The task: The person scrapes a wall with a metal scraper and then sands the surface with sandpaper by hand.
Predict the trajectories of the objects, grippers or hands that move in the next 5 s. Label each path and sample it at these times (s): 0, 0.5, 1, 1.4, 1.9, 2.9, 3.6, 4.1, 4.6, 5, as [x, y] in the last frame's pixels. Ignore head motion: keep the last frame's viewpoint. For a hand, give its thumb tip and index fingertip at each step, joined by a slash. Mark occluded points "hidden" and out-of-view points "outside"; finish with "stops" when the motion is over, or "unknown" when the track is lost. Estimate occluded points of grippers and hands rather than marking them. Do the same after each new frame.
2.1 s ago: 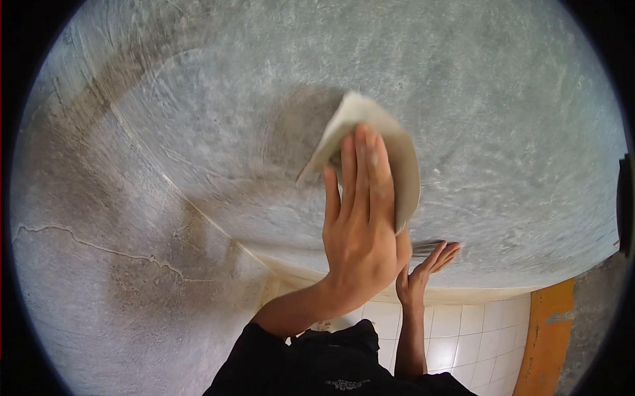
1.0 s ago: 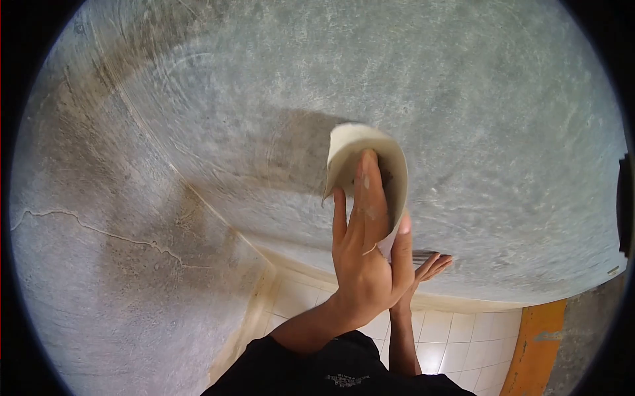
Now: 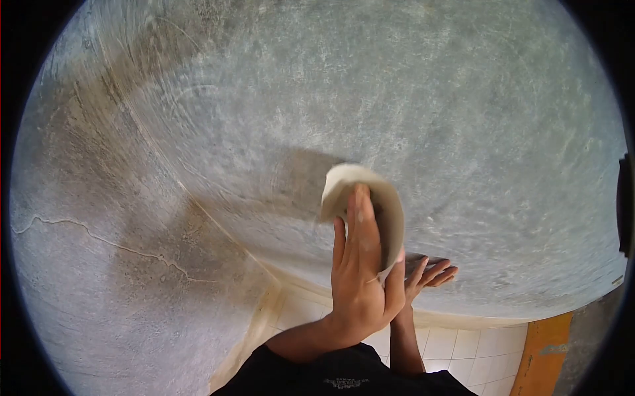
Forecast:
sheet of sandpaper: [364, 202] [361, 186] [386, 215] [376, 201] [368, 217] [322, 227] [369, 243] [366, 245] [341, 240] [358, 253]
left hand: [398, 250]/[361, 199] [402, 242]/[360, 188] [406, 257]/[379, 210] [400, 250]/[370, 200] [392, 254]/[362, 208] [359, 260]/[334, 225] [384, 275]/[368, 239] [384, 273]/[364, 239] [373, 268]/[348, 236] [379, 276]/[359, 247]

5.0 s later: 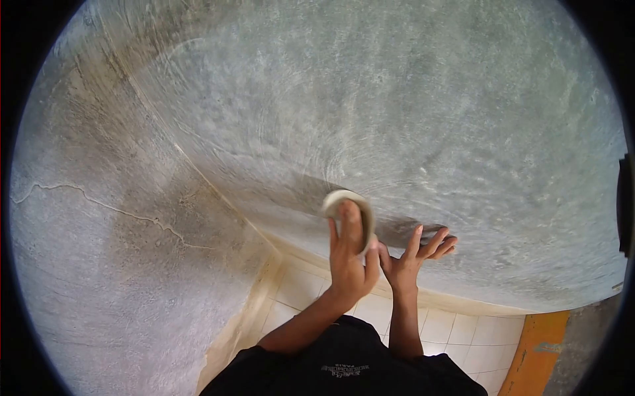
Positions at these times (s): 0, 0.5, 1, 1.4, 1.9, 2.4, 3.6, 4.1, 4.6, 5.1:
sheet of sandpaper: [349, 213] [366, 223] [372, 224] [378, 231] [371, 234] [368, 231] [308, 200] [282, 175] [281, 179] [289, 182]
left hand: [371, 239]/[351, 206] [381, 248]/[368, 215] [395, 252]/[373, 217] [398, 257]/[381, 224] [394, 255]/[379, 226] [392, 249]/[377, 220] [338, 227]/[317, 195] [308, 204]/[278, 169] [297, 207]/[284, 175] [305, 210]/[291, 176]
right hand: [373, 241]/[415, 225] [424, 257]/[423, 253] [449, 262]/[460, 253] [444, 262]/[461, 252] [439, 262]/[461, 253] [433, 263]/[468, 260] [398, 243]/[457, 240] [397, 240]/[455, 239] unknown

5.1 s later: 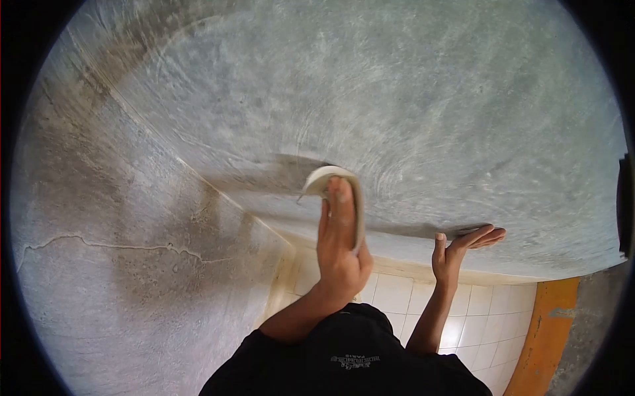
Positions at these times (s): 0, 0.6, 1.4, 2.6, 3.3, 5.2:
sheet of sandpaper: [335, 191] [322, 181] [272, 154] [293, 93] [280, 82] [304, 112]
left hand: [357, 220]/[338, 184] [351, 210]/[321, 172] [309, 183]/[274, 146] [353, 135]/[317, 62] [362, 131]/[316, 61] [380, 149]/[342, 86]

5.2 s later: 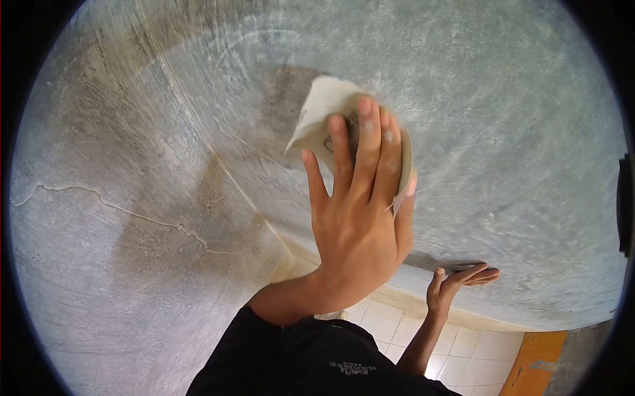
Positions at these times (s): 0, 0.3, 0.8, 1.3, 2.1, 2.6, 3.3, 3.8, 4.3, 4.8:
sheet of sandpaper: [349, 134] [346, 135] [333, 127] [313, 128] [337, 116] [323, 104] [316, 99] [339, 107] [368, 124] [368, 122]
left hand: [405, 177]/[384, 118] [398, 175]/[376, 116] [391, 170]/[371, 114] [381, 169]/[355, 115] [392, 162]/[370, 97] [389, 144]/[372, 85] [382, 146]/[368, 87] [392, 156]/[384, 96] [414, 172]/[407, 116] [418, 182]/[419, 127]

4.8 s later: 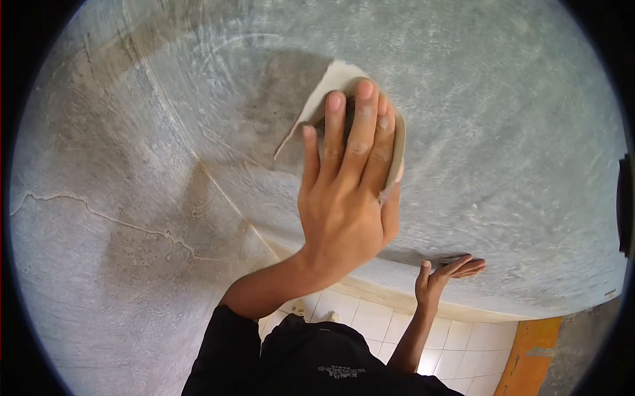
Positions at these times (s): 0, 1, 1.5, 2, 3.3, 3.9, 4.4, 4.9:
sheet of sandpaper: [349, 121] [379, 94] [382, 144] [408, 172] [374, 183] [287, 118] [237, 38] [296, 233]
left hand: [400, 176]/[399, 124] [438, 160]/[437, 95] [426, 197]/[425, 142] [439, 206]/[438, 155] [405, 207]/[390, 164] [341, 156]/[305, 104] [299, 78]/[270, 18] [318, 248]/[308, 225]

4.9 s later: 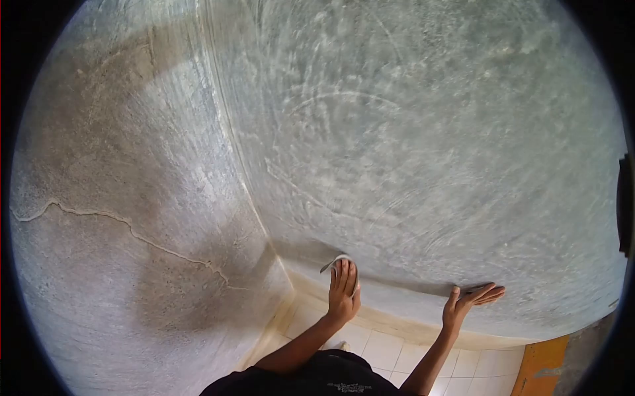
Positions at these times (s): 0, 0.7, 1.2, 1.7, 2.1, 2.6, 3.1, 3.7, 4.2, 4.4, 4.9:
sheet of sandpaper: [340, 268] [327, 278] [340, 238] [342, 233] [307, 257] [282, 224] [378, 224] [343, 224] [325, 228] [431, 223] [410, 225]
left hand: [360, 282]/[353, 261] [343, 292]/[340, 274] [359, 263]/[354, 241] [363, 253]/[350, 229] [330, 264]/[313, 247] [306, 236]/[291, 217] [399, 253]/[394, 221] [389, 244]/[364, 217] [367, 230]/[327, 206] [458, 259]/[449, 226] [447, 237]/[417, 201]
right hand: [457, 288]/[495, 285] [454, 306]/[483, 288] [446, 299]/[481, 287] [446, 299]/[480, 287] [444, 297]/[480, 288] [443, 292]/[480, 289] [443, 293]/[480, 290] [442, 300]/[478, 288] [442, 312]/[470, 288] [441, 314]/[468, 289] [453, 329]/[473, 296]

